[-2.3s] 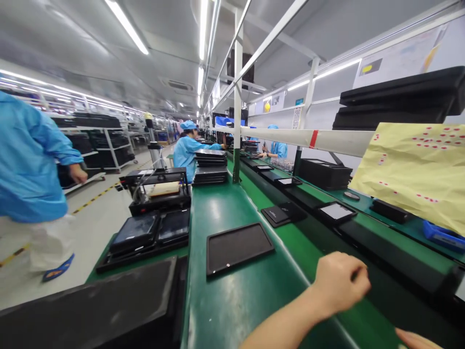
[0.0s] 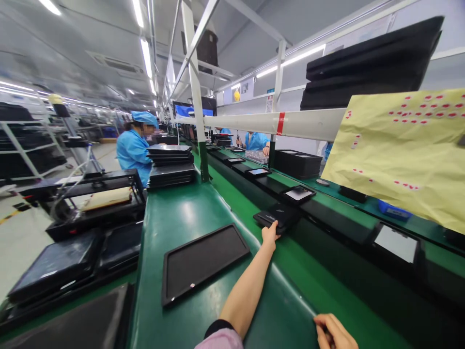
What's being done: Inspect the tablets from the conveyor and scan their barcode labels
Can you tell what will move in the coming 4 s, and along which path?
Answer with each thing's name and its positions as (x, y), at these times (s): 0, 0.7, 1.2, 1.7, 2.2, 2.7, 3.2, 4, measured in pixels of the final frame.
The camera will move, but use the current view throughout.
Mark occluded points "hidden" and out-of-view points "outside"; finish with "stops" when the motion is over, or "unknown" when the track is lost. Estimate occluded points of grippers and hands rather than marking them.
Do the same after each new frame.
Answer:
black tablet with white logo: (278, 218) outside hidden hidden hidden hidden hidden hidden

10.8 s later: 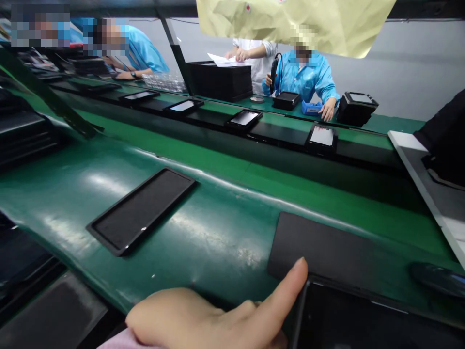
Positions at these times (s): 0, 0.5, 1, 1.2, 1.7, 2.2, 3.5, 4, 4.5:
black tablet with white logo: hidden hidden (353, 291) (329, 257) (322, 255) (320, 256) outside outside (401, 278)
corded handheld barcode scanner: (438, 278) (438, 278) (438, 278) (438, 278) (451, 281) (433, 309) outside stops

